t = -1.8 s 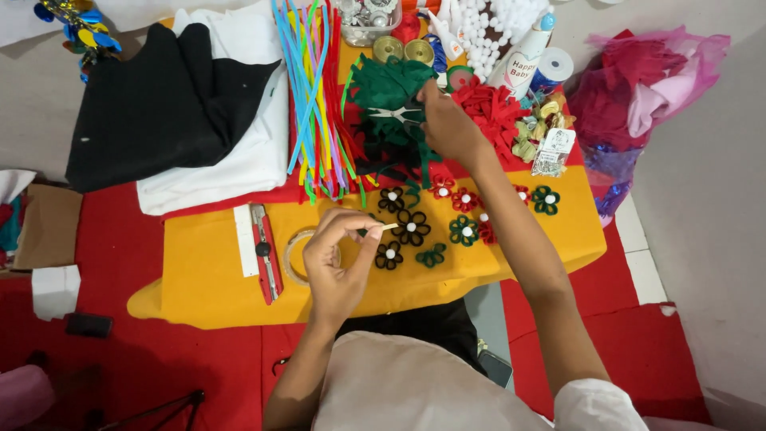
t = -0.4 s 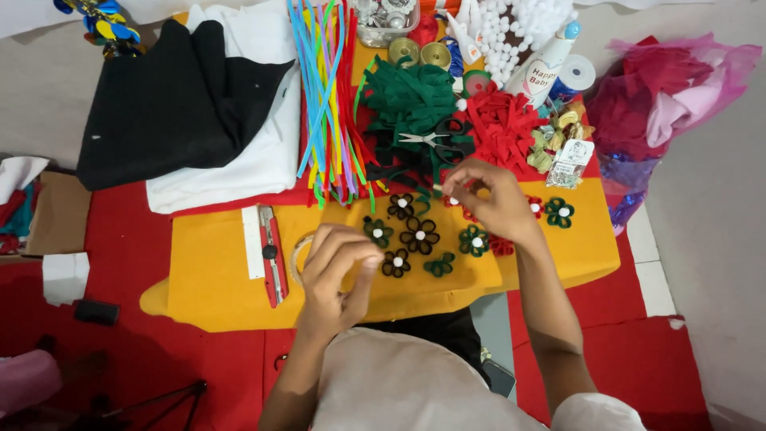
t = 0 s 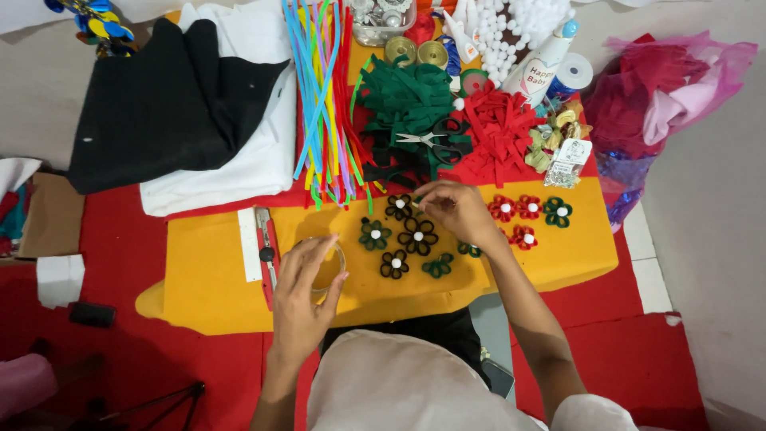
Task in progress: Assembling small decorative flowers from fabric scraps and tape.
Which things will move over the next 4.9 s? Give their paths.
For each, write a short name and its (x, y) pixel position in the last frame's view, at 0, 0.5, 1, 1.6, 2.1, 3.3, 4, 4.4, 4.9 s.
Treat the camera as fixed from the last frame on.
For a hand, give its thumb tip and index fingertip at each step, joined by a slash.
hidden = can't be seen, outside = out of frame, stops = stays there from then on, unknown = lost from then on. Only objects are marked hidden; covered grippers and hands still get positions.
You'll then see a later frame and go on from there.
small piece of tape: (415, 204) (427, 206) (423, 197) (435, 202) (447, 207) (469, 228) (453, 260) (444, 246) hidden
green felt strip: (420, 207) (420, 207) (420, 207) (426, 207) (435, 200) (460, 210) (434, 240) (436, 248) (433, 247)
left hand: (345, 275)/(335, 235) (393, 269)/(399, 255) (393, 270)/(399, 262) (400, 271)/(406, 261) (427, 239)/(421, 216) (452, 245)/(441, 193) (436, 246)/(431, 224) (441, 255)/(435, 229) (443, 253)/(438, 232)
right hand: (425, 208)/(423, 206) (437, 210)/(431, 209) (431, 199)/(427, 200) (430, 219)/(429, 215) (456, 214)/(451, 217) (478, 230)/(471, 240) (458, 261)/(456, 256) (449, 241)/(446, 240) (445, 235)/(451, 236)

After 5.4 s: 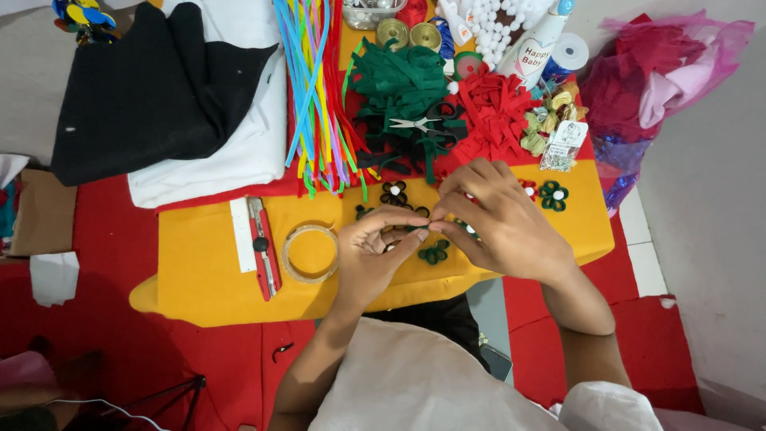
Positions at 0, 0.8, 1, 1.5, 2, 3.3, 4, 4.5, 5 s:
green felt strip: (418, 227) (411, 226) (409, 230) (414, 232) (424, 225) (463, 228) (454, 236) stops
left hand: (427, 233)/(424, 216) (413, 229)/(409, 219) (416, 230)/(411, 224) (420, 238)/(402, 209) (405, 246)/(411, 225) (440, 220)/(433, 221) (452, 228)/(441, 230) (457, 234)/(444, 234) (442, 233)/(436, 231)
right hand: (434, 217)/(439, 216) (429, 218)/(425, 216) (425, 219)/(421, 218) (429, 224)/(422, 217) (441, 219)/(436, 216) (467, 230)/(465, 224) (454, 235)/(456, 232) stops

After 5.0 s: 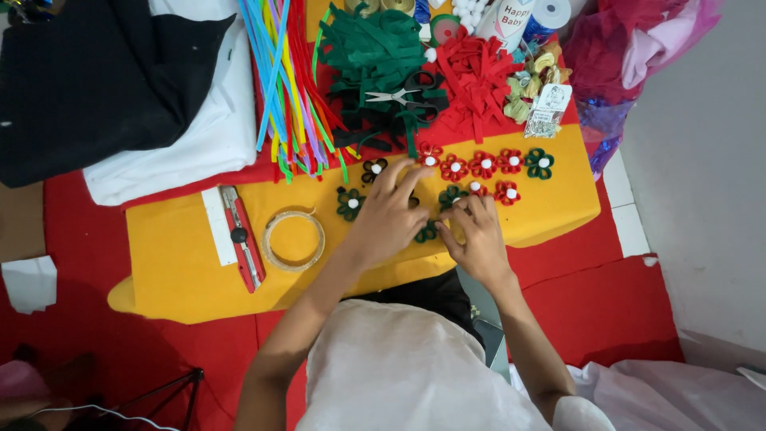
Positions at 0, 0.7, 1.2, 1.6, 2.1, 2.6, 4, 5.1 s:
left hand: (426, 216)/(419, 215) (415, 236)/(410, 223) (416, 234)/(416, 231) (425, 234)/(416, 228) (422, 242)/(413, 228) stops

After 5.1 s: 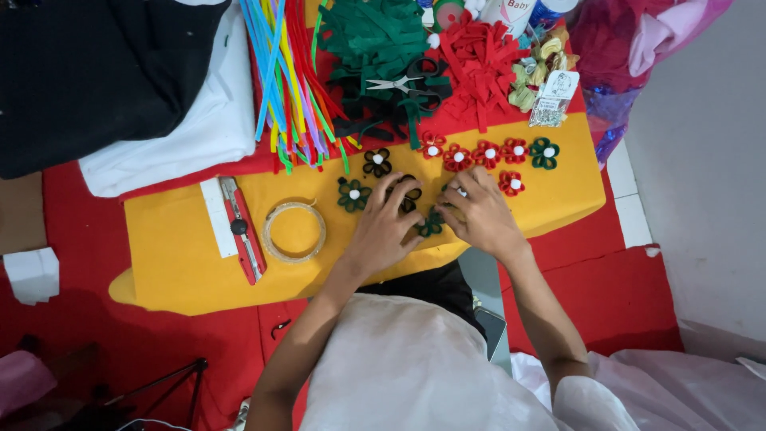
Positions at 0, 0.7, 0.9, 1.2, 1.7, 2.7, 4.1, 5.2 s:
left hand: (421, 233)/(417, 222) (423, 235)/(421, 221) (424, 234)/(420, 221) (425, 233)/(419, 223) (427, 233)/(422, 219) (416, 226)/(407, 228) (371, 218)/(366, 215) (365, 229)/(360, 219)
right hand: (439, 207)/(444, 201) (440, 225)/(444, 221) (440, 223)/(441, 220) (440, 219)/(443, 217) (445, 206)/(443, 214) (437, 119)/(434, 109) (391, 28)/(390, 18) outside

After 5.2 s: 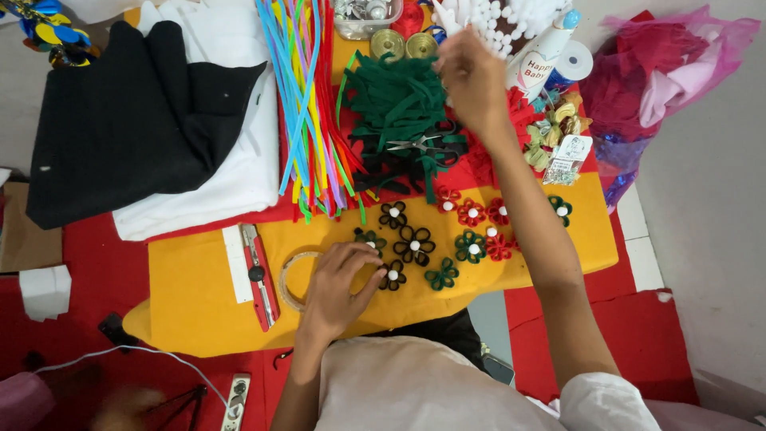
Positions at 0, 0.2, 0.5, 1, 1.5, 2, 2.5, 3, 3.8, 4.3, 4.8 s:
green felt strip: hidden hidden hidden (424, 122) (425, 116) (424, 125) (413, 113) (409, 111) (419, 207) (446, 290) (445, 295)
left hand: (382, 273)/(378, 263) (378, 274)/(375, 265) (379, 270)/(375, 268) (370, 269)/(369, 266) (374, 252)/(371, 251) (413, 150)/(395, 123) (386, 117)/(384, 107) (386, 124)/(382, 109) (392, 198)/(387, 195) (410, 247)/(409, 243) (440, 255)/(430, 250)
right hand: (448, 64)/(438, 53) (452, 93)/(439, 89) (421, 133)/(414, 104) (431, 125)/(431, 114) (436, 115)/(433, 104) (435, 112)/(429, 101) (445, 104)/(443, 88) (437, 115)/(438, 93) (448, 196)/(450, 191) (469, 253)/(473, 259) (449, 253)/(463, 252)

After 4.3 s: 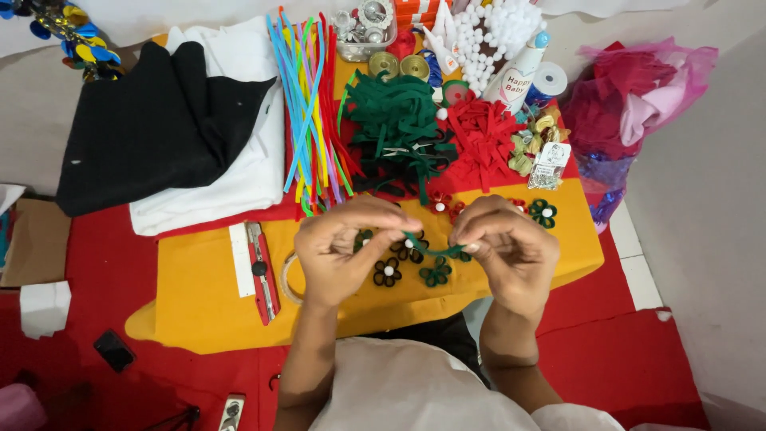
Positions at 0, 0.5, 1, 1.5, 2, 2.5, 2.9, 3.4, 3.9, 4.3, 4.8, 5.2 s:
small black-handled scissors: (413, 151) (413, 151) (413, 151) (413, 151) (413, 151) (409, 142) (444, 129) (425, 141) (403, 144) (413, 73) (415, 88) (422, 102)
roll of yellow double-sided tape: (309, 277) (309, 277) (309, 277) (309, 277) (309, 277) (305, 268) (332, 263) (347, 250) (342, 248) stops
green felt strip: (433, 250) (432, 254) (444, 239) (423, 197) (415, 208) stops
left hand: (403, 229)/(402, 221) (430, 235)/(421, 228) (427, 228)/(430, 225) (409, 209)/(416, 201) (397, 212)/(394, 180) (322, 298)/(301, 239) (343, 307)/(321, 226) (360, 293)/(336, 213) (355, 291)/(329, 214) (349, 286)/(327, 215) stops
right hand: (458, 237)/(460, 242) (439, 237)/(451, 235) (435, 220)/(445, 214) (466, 186)/(464, 179) (432, 158)/(426, 138) (429, 157)/(427, 130) (465, 161)/(481, 104) (440, 173)/(445, 130) (419, 167)/(413, 136) (406, 106)/(412, 64) (419, 103)/(409, 92) (448, 125)/(427, 110)

